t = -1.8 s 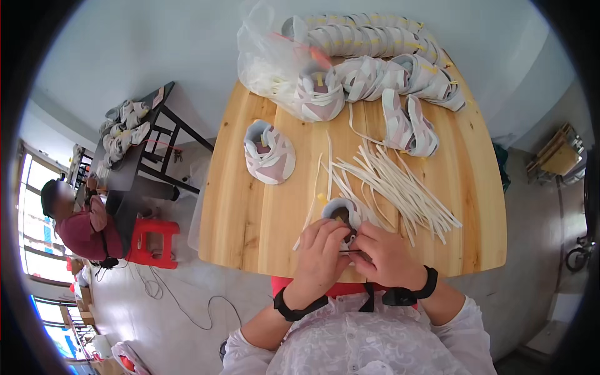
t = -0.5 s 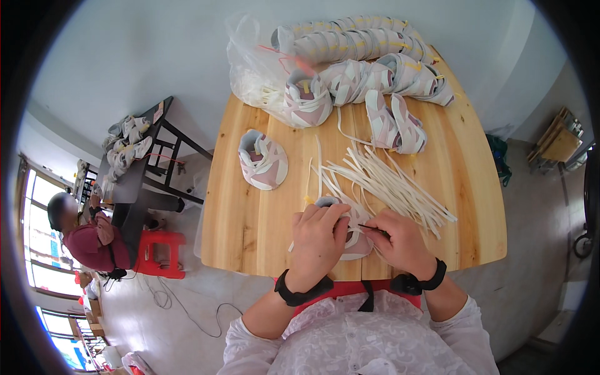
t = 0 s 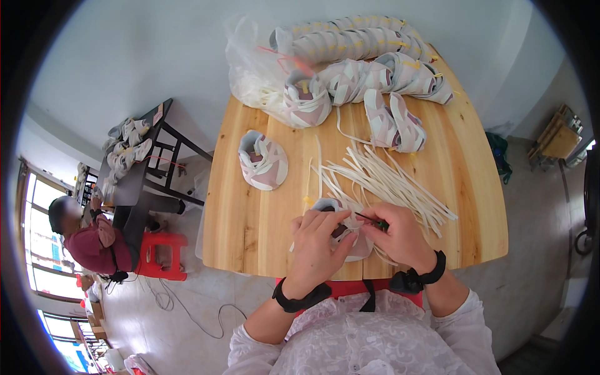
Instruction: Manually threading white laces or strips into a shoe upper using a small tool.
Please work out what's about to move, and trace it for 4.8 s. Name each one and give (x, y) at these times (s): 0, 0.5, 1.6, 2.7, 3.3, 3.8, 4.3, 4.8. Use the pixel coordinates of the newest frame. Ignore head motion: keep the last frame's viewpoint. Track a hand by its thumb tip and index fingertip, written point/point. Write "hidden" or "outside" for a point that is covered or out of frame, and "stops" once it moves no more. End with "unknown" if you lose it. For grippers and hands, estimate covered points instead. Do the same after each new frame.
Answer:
white and pink shoe upper: (345, 232) (344, 236) (343, 234) (341, 230) (339, 229) (338, 233) (334, 228) (333, 222)
small green-handled lacing tool: (373, 221) (366, 216) (369, 226) (351, 229) (346, 229) (358, 229) (343, 227) (353, 227)
white shoelace: (351, 226) (351, 241) (339, 232) (340, 234) (337, 235) (334, 237) hidden hidden
left hand: (349, 229)/(351, 216) (349, 235)/(351, 221) (337, 233)/(337, 222) (339, 233)/(339, 223) (333, 224)/(333, 212) (329, 229)/(331, 218) (340, 235)/(336, 216) (335, 226)/(337, 218)
right hand: (366, 227)/(364, 214) (354, 232)/(357, 226) (367, 226)/(367, 222) (365, 238)/(365, 233) (360, 240)/(358, 232) (354, 231)/(358, 231) (352, 232)/(355, 230) (346, 229)/(351, 227)

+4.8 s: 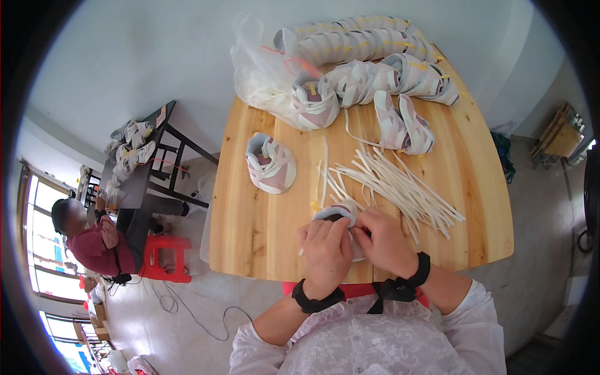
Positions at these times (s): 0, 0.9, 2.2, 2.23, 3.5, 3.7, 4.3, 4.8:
white and pink shoe upper: (342, 225) (342, 244) (367, 289) (367, 288) (364, 285) (359, 261) (344, 251) (361, 297)
small green-handled lacing tool: (362, 230) (361, 230) hidden hidden (367, 261) (370, 253) (342, 269) (360, 273)
white shoelace: hidden (337, 239) (374, 275) (375, 275) (373, 272) (362, 265) (344, 275) (368, 289)
left hand: (343, 229)/(346, 221) (332, 224)/(339, 212) (358, 270)/(364, 264) (360, 270)/(365, 265) (346, 271)/(350, 263) (338, 266)/(341, 260) (326, 274)/(326, 270) (338, 281)/(347, 272)
right hand: (355, 232)/(359, 230) (359, 233)/(361, 230) (377, 266)/(379, 261) (376, 267)/(379, 262) (379, 260)/(382, 255) (382, 254)/(388, 246) (371, 269)/(376, 270) (372, 269)/(374, 262)

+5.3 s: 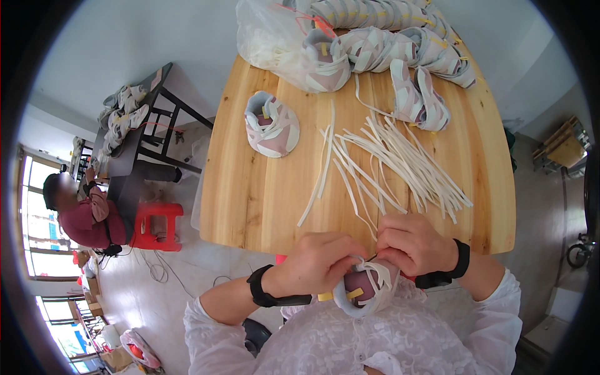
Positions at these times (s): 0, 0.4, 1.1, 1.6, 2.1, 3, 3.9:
white and pink shoe upper: (367, 286) (373, 277) (373, 282) (370, 256) (374, 204) (374, 190) (349, 205)
small green-handled lacing tool: (373, 257) (398, 240) hidden hidden hidden hidden (375, 254)
white shoelace: (376, 273) (379, 257) (379, 258) (376, 235) (371, 196) (386, 193) (363, 220)
left hand: (349, 259)/(359, 256) (358, 247)/(364, 240) (364, 255)/(368, 252) (361, 229)/(362, 225) (356, 218)/(352, 190) (331, 208)/(341, 198) (311, 241)/(315, 166)
right hand: (382, 252)/(386, 249) (383, 246)/(388, 243) (380, 257)/(386, 253) (383, 238)/(388, 236) (384, 214)/(393, 194) (395, 203)/(387, 186) (363, 230)/(350, 228)

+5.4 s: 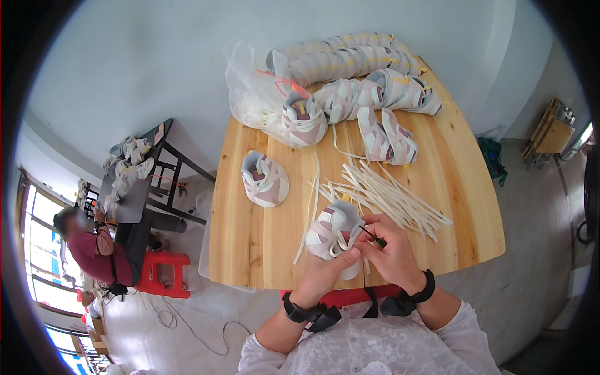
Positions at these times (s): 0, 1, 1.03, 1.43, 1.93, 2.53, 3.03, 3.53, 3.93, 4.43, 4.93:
white and pink shoe upper: (336, 236) (343, 245) (343, 245) (342, 251) (341, 251) (314, 238) (310, 238) (314, 235) (318, 242) (310, 231) (308, 230)
small green-handled lacing tool: (374, 237) (384, 250) (382, 250) (359, 251) (365, 249) (343, 249) (341, 246) (340, 245) (342, 252) (340, 242) (330, 240)
white shoelace: (341, 243) (350, 248) (350, 249) (347, 257) (347, 259) (319, 245) (325, 249) (331, 248) (335, 257) (329, 244) (307, 233)
left hand: (357, 252)/(346, 224) (356, 256)/(354, 237) (356, 256)/(354, 236) (357, 262)/(357, 233) (358, 262)/(355, 233) (328, 245)/(320, 233) (329, 250)/(321, 237) (328, 247)/(326, 237) (332, 254)/(331, 244) (323, 242)/(317, 231) (314, 237)/(304, 217)
right hand: (356, 246)/(362, 241) (361, 256)/(373, 243) (361, 257)/(370, 244) (363, 258)/(359, 249) (361, 261)/(356, 250) (359, 261)/(356, 254) (354, 258)/(352, 253) (347, 255)/(350, 255) (347, 254)/(349, 256) (342, 244)/(343, 243) (342, 248)/(344, 249)

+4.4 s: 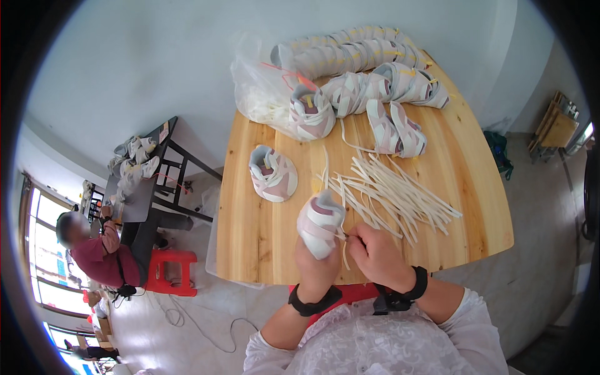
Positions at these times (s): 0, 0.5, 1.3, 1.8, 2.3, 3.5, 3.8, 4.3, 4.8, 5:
white and pink shoe upper: (320, 225) (318, 224) (335, 244) (335, 243) (325, 234) (320, 225) (330, 226) (337, 234) (338, 237) (338, 245)
small green-handled lacing tool: (351, 236) (340, 234) (344, 236) (353, 227) (353, 241) (356, 239) (358, 238) (361, 237) (372, 241) (374, 237)
white shoelace: (339, 238) (317, 227) (335, 238) (335, 235) (322, 233) (337, 241) (344, 241) (349, 247) stops
left hand: (333, 237)/(327, 225) (324, 231)/(314, 211) (345, 246)/(349, 221) (347, 243)/(350, 220) (334, 235)/(325, 210) (335, 240)/(333, 229) (345, 242)/(342, 229) (347, 249)/(346, 235) (347, 255)/(339, 230) (347, 264)/(344, 238)
right hand: (353, 238)/(353, 237) (353, 242)/(355, 242) (356, 242)/(354, 236) (355, 242)/(352, 235) (361, 246)/(364, 241) (356, 243)/(359, 240) (354, 242)/(358, 240) (362, 244)/(360, 233) (364, 245)/(366, 231) (363, 255)/(360, 240)

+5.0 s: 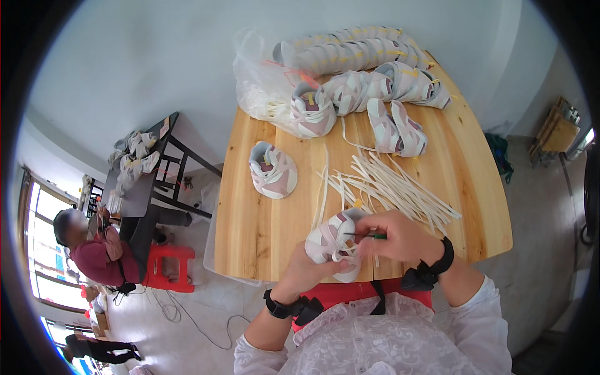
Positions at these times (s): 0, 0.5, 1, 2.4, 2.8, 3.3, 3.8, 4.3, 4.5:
white and pink shoe upper: (337, 242) (341, 246) (342, 242) (332, 229) (330, 234) (335, 228) (327, 232) (338, 234) (338, 235)
small green-handled lacing tool: (373, 235) (361, 222) (381, 215) (374, 228) (373, 234) (366, 244) (380, 238) (373, 233) (374, 234)
left hand: (345, 261)/(342, 235) (352, 268)/(349, 242) (352, 271)/(350, 232) (343, 255)/(342, 232) (352, 256)/(343, 231) (348, 247)/(342, 234) (341, 241)/(335, 225) (348, 247)/(342, 224) (351, 246)/(345, 226)
right hand: (361, 253)/(359, 238) (363, 251)/(353, 237) (364, 226)/(368, 220) (364, 246)/(366, 244) (356, 241)/(364, 235) (363, 249)/(366, 244) (365, 244)/(370, 240) (356, 242)/(362, 239) (355, 243)/(365, 241)

